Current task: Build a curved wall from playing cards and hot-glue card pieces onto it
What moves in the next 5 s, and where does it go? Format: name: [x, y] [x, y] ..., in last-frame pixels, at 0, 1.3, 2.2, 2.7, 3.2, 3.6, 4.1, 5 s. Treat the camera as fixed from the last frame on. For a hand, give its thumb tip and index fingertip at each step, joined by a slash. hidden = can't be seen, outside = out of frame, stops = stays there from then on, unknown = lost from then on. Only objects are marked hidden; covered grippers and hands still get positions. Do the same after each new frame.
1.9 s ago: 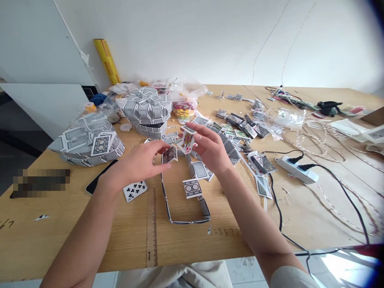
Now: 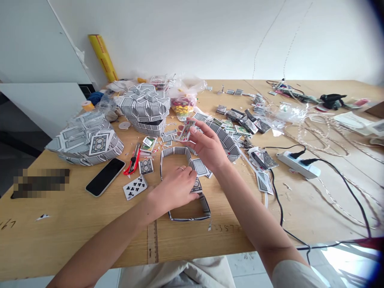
cut face-card piece: [187, 130] [190, 130] [173, 142] [173, 144] [175, 142] stops
cut card piece with black suit: [146, 166] [146, 166] [146, 166] [148, 165] [149, 165] [158, 159] [159, 157] [156, 158]
cut red face-card piece: [196, 186] [171, 150] [169, 144] [171, 147] [173, 143] stops
left hand: [199, 196]/[195, 178] [169, 142]/[165, 154] [166, 137]/[162, 141] [172, 165]/[167, 132] [147, 174]/[146, 162] [157, 153]/[154, 149] [163, 165]/[163, 155] [154, 153]/[153, 152]
right hand: [189, 129]/[187, 120] [195, 125]/[187, 117] [177, 141]/[173, 134] [177, 142]/[176, 138] [178, 138]/[178, 138] stops

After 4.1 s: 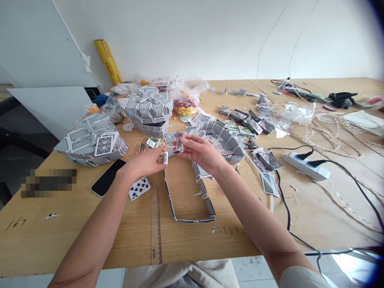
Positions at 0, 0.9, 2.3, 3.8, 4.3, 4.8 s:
cut card piece with black suit: [163, 158] [159, 159] [174, 153] [175, 146] [177, 153] [160, 165]
left hand: [166, 166]/[167, 156] [158, 154]/[156, 152] [172, 144]/[169, 145] [179, 154]/[180, 157] [176, 152]/[167, 135] [159, 163]/[157, 163]
right hand: [181, 140]/[182, 139] [181, 141]/[182, 139] [179, 147]/[174, 146] [181, 149]/[181, 157] [181, 152]/[182, 158] [166, 171]/[165, 165]

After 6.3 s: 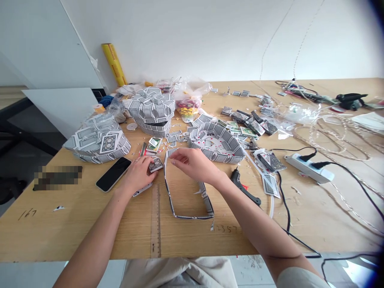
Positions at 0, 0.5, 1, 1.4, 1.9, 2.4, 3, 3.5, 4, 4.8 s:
whole playing card with patterned back: [109, 142] [109, 142] [109, 142] [109, 142] [109, 142] [109, 142] [109, 142] [109, 142] [109, 142] [89, 157]
left hand: [155, 171]/[155, 164] [156, 169]/[155, 160] [170, 174]/[167, 165] [167, 174]/[171, 170] [170, 174]/[172, 176] [171, 173]/[170, 177] [171, 173]/[171, 178] [166, 170]/[168, 164] [113, 155]/[112, 147] [98, 151]/[99, 150]
right hand: [173, 161]/[170, 162] [195, 157]/[194, 158] [194, 168]/[201, 169] [195, 169]/[199, 169] [195, 169]/[195, 169] [194, 170]/[193, 170] stops

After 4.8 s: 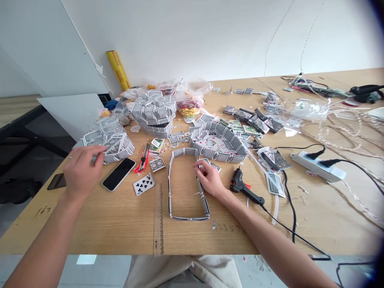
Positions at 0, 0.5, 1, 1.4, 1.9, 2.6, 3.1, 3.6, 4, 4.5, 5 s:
curved wall loop of playing cards: [187, 184] [186, 184] [186, 185] [186, 184] [186, 184] [186, 185] [186, 185] [186, 185] [186, 186] [185, 185] [186, 176]
whole playing card with patterned back: [96, 158] [144, 196] [152, 206] [173, 213] [178, 216] [181, 221] [179, 223] [172, 229] [168, 231] [171, 224] [176, 194]
left hand: [104, 152]/[105, 151] [136, 204]/[144, 202] [148, 207]/[151, 209] [174, 210]/[176, 209] [177, 213]/[183, 213] [177, 218]/[185, 219] [169, 223]/[177, 223] [164, 220]/[170, 221] [157, 222]/[163, 225] [166, 222]/[166, 214] [172, 193]/[171, 186]
right hand: [195, 170]/[194, 170] [198, 179]/[196, 179] [186, 222]/[189, 225] [188, 223]/[188, 219] [188, 221]/[186, 219] [188, 221]/[187, 222] [190, 221]/[187, 224] [187, 221]/[184, 217] [190, 227]/[184, 226] [186, 218]/[183, 221] [186, 200]/[187, 199]

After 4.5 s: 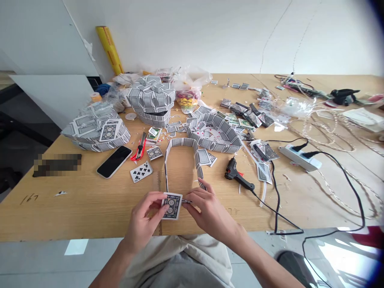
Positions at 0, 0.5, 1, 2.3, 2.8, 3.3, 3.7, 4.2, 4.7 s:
curved wall loop of playing cards: [184, 171] [187, 161] [186, 160] [190, 158] stops
whole playing card with patterned back: [171, 206] [178, 177] [180, 173] [184, 167] stops
left hand: [166, 206]/[165, 198] [173, 177]/[172, 170] [175, 172]/[176, 167] [185, 181]/[194, 159] stops
right hand: [184, 202]/[182, 204] [187, 183]/[188, 183] [186, 175]/[193, 181] [190, 170]/[199, 175] [189, 171]/[200, 175] [190, 170]/[198, 175] stops

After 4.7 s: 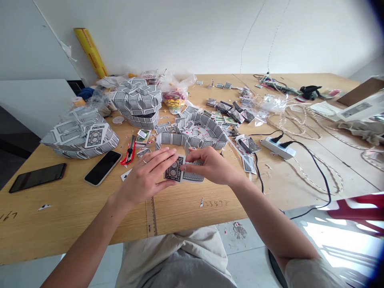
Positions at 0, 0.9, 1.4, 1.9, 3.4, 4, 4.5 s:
curved wall loop of playing cards: [179, 156] [177, 161] [175, 167] [174, 163] [173, 157] stops
whole playing card with patterned back: [173, 169] [173, 179] [172, 197] [163, 199] [170, 206] stops
left hand: [175, 181]/[181, 156] [170, 188]/[178, 168] [161, 196]/[170, 190] [155, 195]/[157, 195] [163, 232]/[161, 208] stops
right hand: [179, 169]/[187, 172] [180, 179]/[185, 183] [177, 197]/[176, 200] [180, 190]/[178, 189] [170, 205]/[167, 199] stops

